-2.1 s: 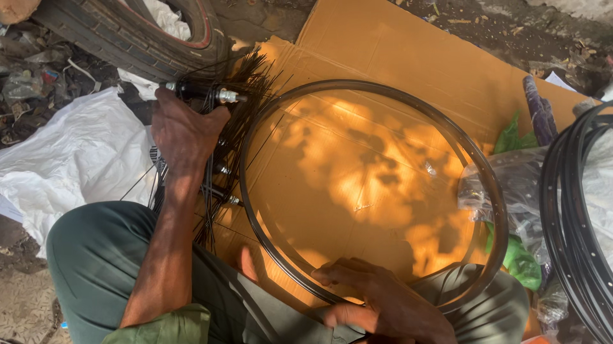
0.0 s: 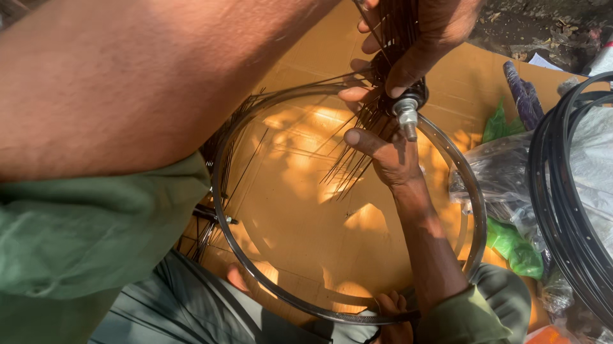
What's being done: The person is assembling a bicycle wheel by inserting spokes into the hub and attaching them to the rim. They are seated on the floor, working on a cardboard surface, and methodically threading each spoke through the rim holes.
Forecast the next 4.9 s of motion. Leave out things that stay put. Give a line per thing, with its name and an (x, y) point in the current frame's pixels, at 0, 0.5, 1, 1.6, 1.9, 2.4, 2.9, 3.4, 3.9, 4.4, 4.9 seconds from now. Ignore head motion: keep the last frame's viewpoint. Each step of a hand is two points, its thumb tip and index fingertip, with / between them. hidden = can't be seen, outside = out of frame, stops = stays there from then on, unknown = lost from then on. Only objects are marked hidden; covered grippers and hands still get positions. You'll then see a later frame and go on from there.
wheel hub with spokes: (402, 81) (406, 12) (396, 10) (375, 65) (337, 123) (346, 133) (340, 120) (338, 123) (355, 128) (346, 135) (343, 126)
right hand: (346, 140)/(352, 100) (394, 103)/(392, 94) (425, 85)/(429, 58) (377, 151)/(379, 133) (350, 205)/(349, 203) (361, 213)/(360, 208) (340, 194)/(339, 183) (345, 199)/(340, 185) (357, 204)/(353, 197) (335, 225)/(338, 216) (375, 178)/(368, 177)

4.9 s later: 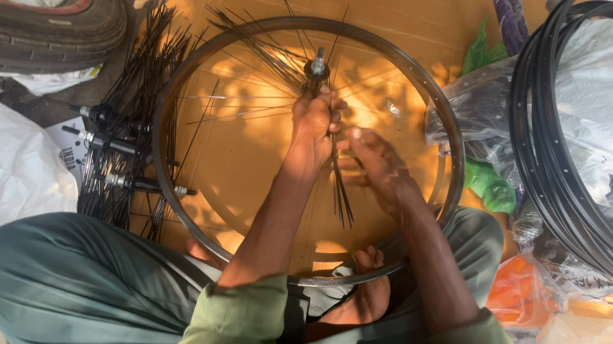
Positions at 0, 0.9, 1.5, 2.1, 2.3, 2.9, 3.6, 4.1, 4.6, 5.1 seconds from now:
black bicycle rim: (308, 151) (308, 151) (308, 151) (308, 151) (308, 151) (308, 151) (296, 145) (275, 161) (283, 163) (283, 161)
wheel hub with spokes: (315, 78) (322, 83) (322, 82) (317, 80) (321, 81) (320, 84) (331, 99) (317, 105) stops
left hand: (328, 92)/(332, 94) (323, 99)/(318, 99) (329, 107)/(313, 95) (325, 105)/(316, 122) (320, 101)/(313, 119) (354, 129)/(343, 120) (416, 187)/(421, 201) (417, 185)/(421, 202) (417, 186)/(422, 201) (414, 191)/(419, 205)
right hand: (352, 137)/(346, 136) (335, 154)/(339, 138) (338, 152)/(334, 135) (337, 150)/(332, 135) (373, 140)/(369, 123) (412, 173)/(419, 164) (463, 166)/(468, 135) (515, 178)/(500, 169) (480, 317)/(490, 305) (483, 322)/(491, 313)

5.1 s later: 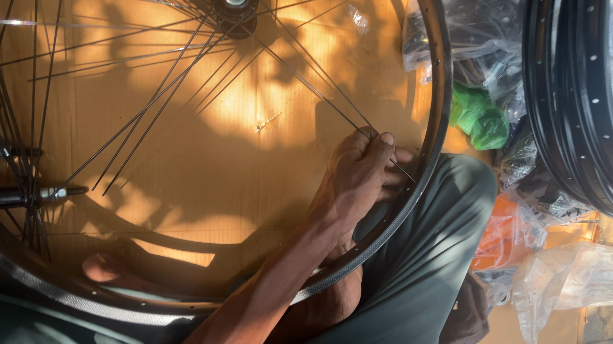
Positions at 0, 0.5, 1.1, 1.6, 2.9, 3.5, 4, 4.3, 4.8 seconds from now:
black bicycle rim: (192, 110) (191, 101) (188, 81) (202, 76) (203, 73) (201, 73) (202, 86) (203, 81) (216, 77)
wheel hub with spokes: (235, 11) (243, 9) (243, 8) (253, 12) (257, 16) (256, 18) (253, 24) (256, 21) (260, 7)
handful of silver spoke nipples: hidden (535, 254) (428, 203) (417, 202) (421, 205) (419, 204) (417, 203) (422, 204) hidden
left hand: (387, 133)/(394, 150) (393, 143)/(392, 157) (401, 132)/(394, 147) (405, 137)/(390, 136) (403, 140)/(389, 140) (402, 141)/(388, 138) (400, 140)/(388, 135) (401, 143)/(389, 137) (390, 102)/(369, 122)
right hand: (456, 261)/(464, 251) (558, 251)/(553, 237) (455, 168)/(436, 174) (433, 174)/(425, 173) (427, 179)/(423, 170) (431, 176)/(426, 170) (457, 160)/(421, 158) (446, 168)/(427, 165) (406, 163)/(396, 169)

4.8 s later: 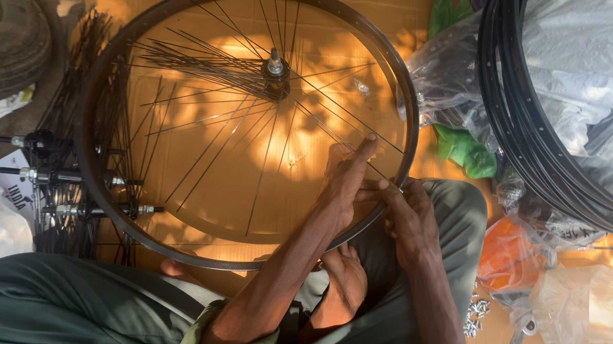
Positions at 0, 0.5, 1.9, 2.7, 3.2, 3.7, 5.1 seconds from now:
black bicycle rim: (246, 126) (257, 126) (248, 128) (249, 127) (248, 124) (247, 128) (290, 114)
handful of silver spoke nipples: hidden hidden (424, 195) (413, 200) (410, 193) (405, 198) hidden
left hand: (372, 136)/(363, 152) (359, 120)/(352, 124) (386, 137)/(380, 146) (400, 152)/(390, 160) (397, 152)/(386, 161) (378, 136)/(379, 163) (269, 98)/(267, 105)
right hand: (391, 181)/(387, 188) (391, 179)/(390, 181) (439, 172)/(436, 171) (417, 173)/(414, 172) (432, 163)/(412, 164) (423, 169)/(404, 168) (435, 120)/(421, 107)

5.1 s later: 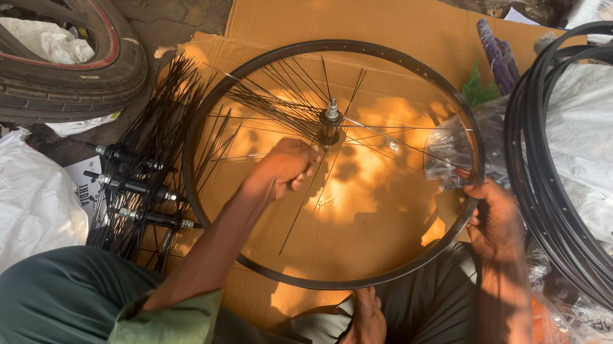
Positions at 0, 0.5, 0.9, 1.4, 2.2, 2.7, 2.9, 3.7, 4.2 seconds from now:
black bicycle rim: (333, 164) (320, 161) (318, 163) (313, 165) stops
wheel hub with spokes: (329, 126) (331, 129) (334, 132) (334, 133) (330, 133) (336, 138) (337, 138) stops
handful of silver spoke nipples: hidden hidden (471, 219) (482, 256) (457, 264) (448, 265) (447, 261) (469, 254) (454, 254)
left hand: (317, 149)/(314, 156) (420, 195)/(416, 200) (438, 202)/(437, 209) (428, 203)/(424, 207) (425, 208)/(423, 222) (436, 214)/(432, 229) (436, 215)/(434, 229) (435, 215)/(430, 227) (435, 214)/(427, 228)
right hand: (475, 188)/(461, 173) (471, 186)/(458, 171) (486, 202)/(467, 194) (500, 235)/(496, 231) (469, 242)/(470, 239) (456, 244)/(453, 237) (454, 243)/(452, 236) (454, 242)/(468, 238) (477, 229)/(455, 224)

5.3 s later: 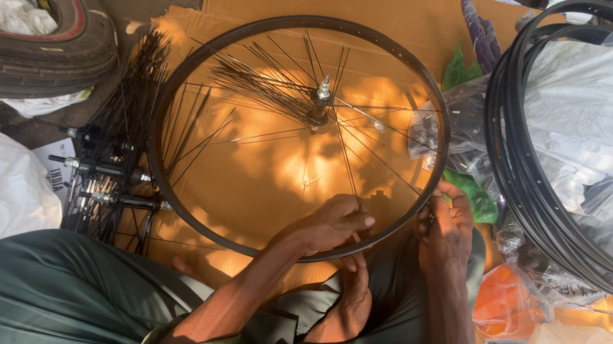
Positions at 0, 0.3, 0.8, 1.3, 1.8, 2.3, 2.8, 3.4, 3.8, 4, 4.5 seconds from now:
black bicycle rim: (299, 139) (293, 152) (294, 150) (285, 155) (287, 156) (279, 152) (285, 144) (283, 148) (281, 149) (281, 148) (288, 148)
handful of silver spoke nipples: (429, 220) (455, 220) (451, 239) (445, 241) (441, 244) (430, 246) (420, 253) (419, 251) (421, 240) (417, 244) (408, 245)
left hand: (372, 216)/(367, 222) (410, 194)/(403, 197) (415, 181)/(402, 189) (415, 192)/(406, 196) (412, 190)/(403, 197) (410, 201)/(402, 213) (411, 200)/(401, 212) (405, 195)/(395, 210) (391, 178)/(389, 208) (390, 175)/(390, 209) (381, 175)/(383, 204)
right hand: (438, 194)/(438, 186) (469, 201)/(462, 193) (461, 220)/(461, 215) (461, 222)/(457, 222) (457, 223)/(451, 222) (438, 227)/(437, 225) (423, 235)/(425, 228) (439, 221)/(422, 221) (439, 224)/(424, 222) (433, 227)/(423, 222) (436, 221)/(413, 218)

